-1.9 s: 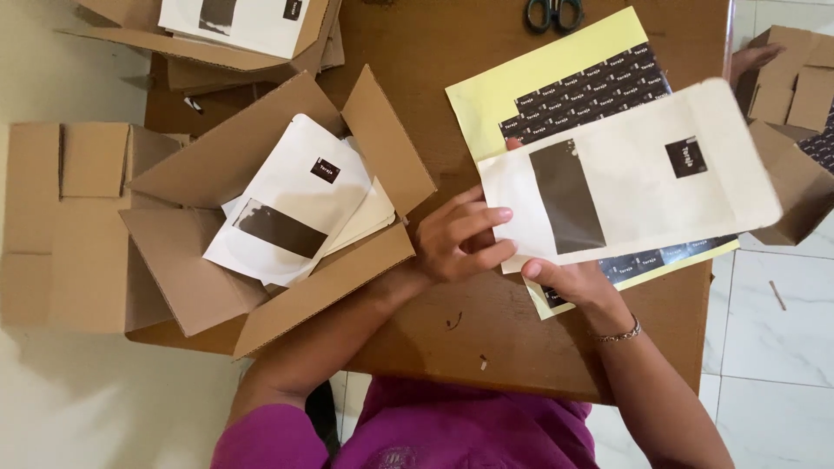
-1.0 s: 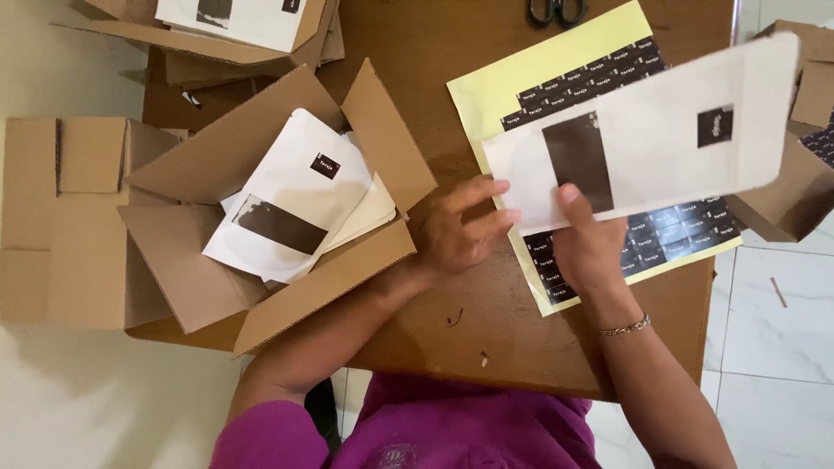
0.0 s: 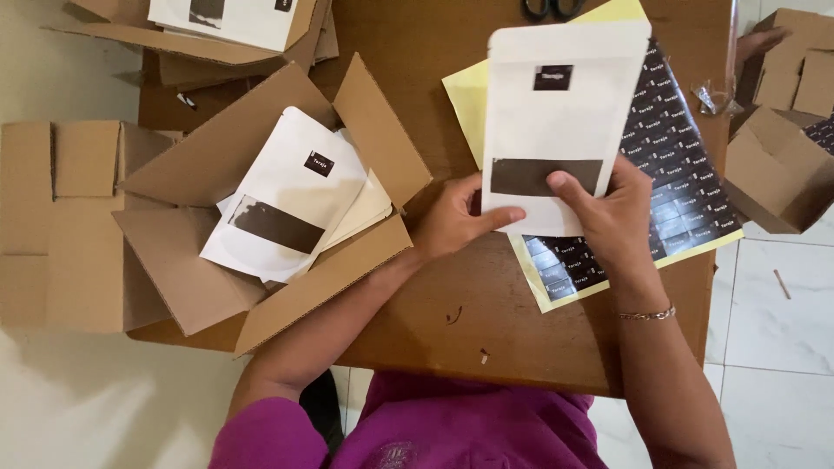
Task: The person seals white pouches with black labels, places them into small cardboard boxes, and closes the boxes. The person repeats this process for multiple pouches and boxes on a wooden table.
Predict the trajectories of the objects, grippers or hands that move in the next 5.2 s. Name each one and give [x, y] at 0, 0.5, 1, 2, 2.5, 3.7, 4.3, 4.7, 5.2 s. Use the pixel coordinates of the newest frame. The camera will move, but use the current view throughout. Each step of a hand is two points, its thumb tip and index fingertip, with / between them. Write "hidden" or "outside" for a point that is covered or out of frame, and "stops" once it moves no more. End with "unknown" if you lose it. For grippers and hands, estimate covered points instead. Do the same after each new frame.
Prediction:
white pouch with black label: [558, 133] [510, 131] [514, 127] [525, 145] [521, 148] [521, 127] [520, 188] [509, 225] [511, 241]
left hand: [525, 219]/[522, 190] [495, 190]/[501, 190] [459, 165]/[477, 166] [502, 193]/[509, 192] [517, 193]/[513, 191] [495, 186]/[492, 173] [506, 186]/[484, 211] [491, 182]/[483, 196] [510, 189]/[494, 204]
right hand: [553, 179]/[567, 172] [563, 171]/[560, 189] [565, 165]/[558, 176] [525, 184]/[542, 185] [543, 175]/[545, 191] [553, 168]/[539, 182] [528, 186]/[541, 173] [517, 194]/[542, 142] [526, 187]/[550, 134]

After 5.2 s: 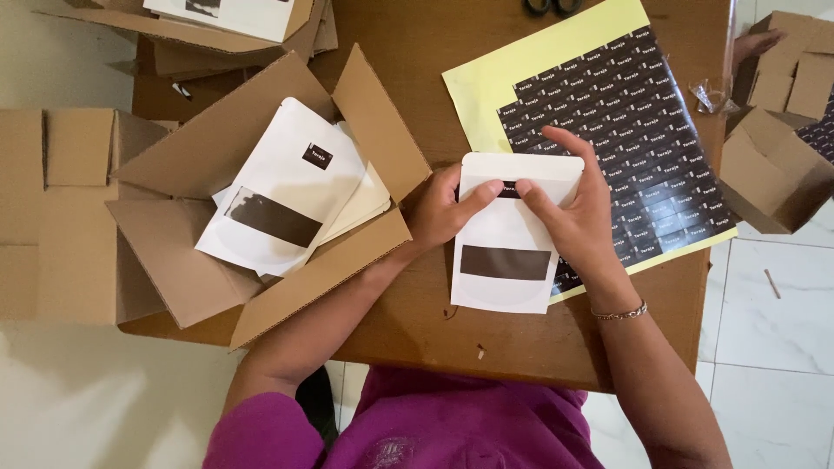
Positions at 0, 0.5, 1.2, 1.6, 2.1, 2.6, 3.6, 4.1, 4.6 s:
white pouch with black label: [511, 234] [512, 237] [512, 233] [516, 239] [519, 219] [517, 230] [505, 262] [488, 260] [486, 257]
left hand: [511, 182]/[494, 197] [506, 178]/[496, 188] [497, 179]/[485, 185] [507, 184]/[495, 191] [498, 152]/[492, 164] [503, 163]/[498, 170] [504, 194]/[491, 201] [502, 194]/[494, 197] [492, 179]/[485, 193]
right hand: [526, 181]/[551, 127] [519, 179]/[554, 120] [542, 177]/[575, 117] [530, 181]/[566, 117] [558, 160]/[595, 112] [531, 180]/[558, 124] [526, 206]/[527, 191] [512, 198]/[521, 196] [518, 196]/[528, 197]

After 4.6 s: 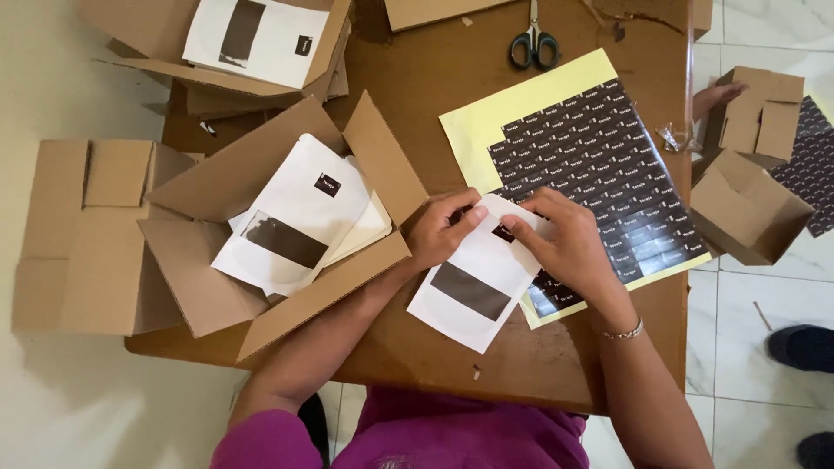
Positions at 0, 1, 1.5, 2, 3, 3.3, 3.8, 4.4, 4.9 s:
white pouch with black label: [478, 274] [503, 299] [482, 346] [470, 332] [259, 293] [253, 291] [294, 332] stops
white pouch with black label: [294, 215] [294, 215] [301, 218] [316, 240] hidden hidden hidden hidden hidden
small cardboard box: [289, 232] [289, 232] [289, 232] [289, 232] [289, 232] [289, 232] [289, 232] [311, 243] [352, 287]
left hand: [483, 205]/[477, 218] [482, 334]/[472, 255] [267, 215]/[273, 211] [312, 244]/[294, 200] [258, 307]/[183, 293] [229, 333]/[148, 323] [273, 350]/[144, 324] [270, 368]/[278, 325] [281, 347]/[320, 302]
right hand: [506, 220]/[515, 221] [563, 224]/[565, 226] [542, 243]/[539, 239] [539, 233]/[539, 231] [387, 251]/[377, 194] [372, 250]/[356, 206] [446, 262]/[450, 187] [390, 293]/[383, 278] [455, 338]/[434, 314]

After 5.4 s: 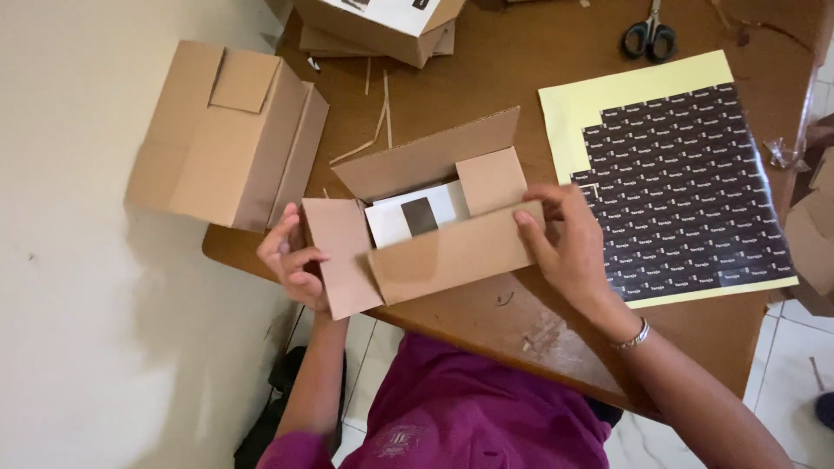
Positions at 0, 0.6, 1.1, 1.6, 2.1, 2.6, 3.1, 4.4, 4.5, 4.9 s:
small cardboard box: [437, 228] [433, 231] [432, 225] [446, 225] [456, 231] [469, 243] [466, 239] [455, 227] stops
left hand: [293, 286]/[325, 267] [442, 263]/[427, 200] [465, 181]/[447, 114] [446, 137]/[489, 102] [468, 144]/[475, 131] [469, 163]/[469, 175] [470, 182]/[483, 174] [474, 190]/[496, 156] stops
right hand: [519, 214]/[530, 196] [495, 216]/[484, 181] [455, 187]/[498, 147] [465, 178]/[500, 146] [506, 163]/[508, 139] [537, 160]/[529, 144] [520, 155]/[517, 136] [519, 172]/[522, 152] stops

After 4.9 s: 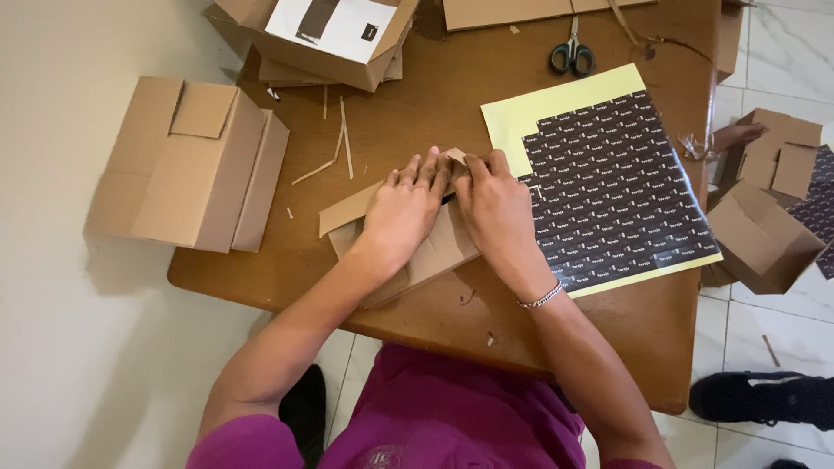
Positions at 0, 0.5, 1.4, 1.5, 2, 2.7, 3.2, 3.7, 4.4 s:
left hand: [427, 197]/[445, 165] [428, 196]/[445, 164] [441, 196]/[452, 183] [437, 201]/[452, 186] [429, 203]/[453, 177] [404, 210]/[430, 184] [437, 205]/[458, 185] [441, 207]/[457, 198] [432, 189]/[437, 192]
right hand: [466, 177]/[466, 160] [465, 177]/[465, 159] [469, 171]/[470, 155] [466, 170]/[468, 157] [461, 164]/[464, 150] [466, 163]/[459, 134] [469, 172]/[475, 146] [475, 182]/[499, 181] [441, 184]/[466, 174]

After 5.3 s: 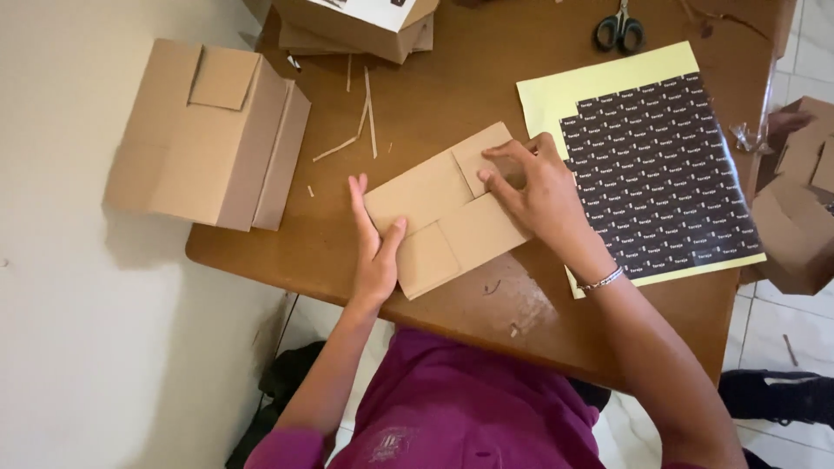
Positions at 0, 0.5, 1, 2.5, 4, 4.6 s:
left hand: [402, 219]/[351, 178] [402, 210]/[356, 167] [395, 205]/[358, 177] [482, 269]/[503, 226] [395, 219]/[381, 175] [396, 218]/[367, 172]
right hand: [483, 176]/[485, 153] [487, 175]/[512, 121] [499, 166]/[513, 133] [501, 152]/[492, 139] [503, 146]/[499, 141] [508, 175]/[535, 143]

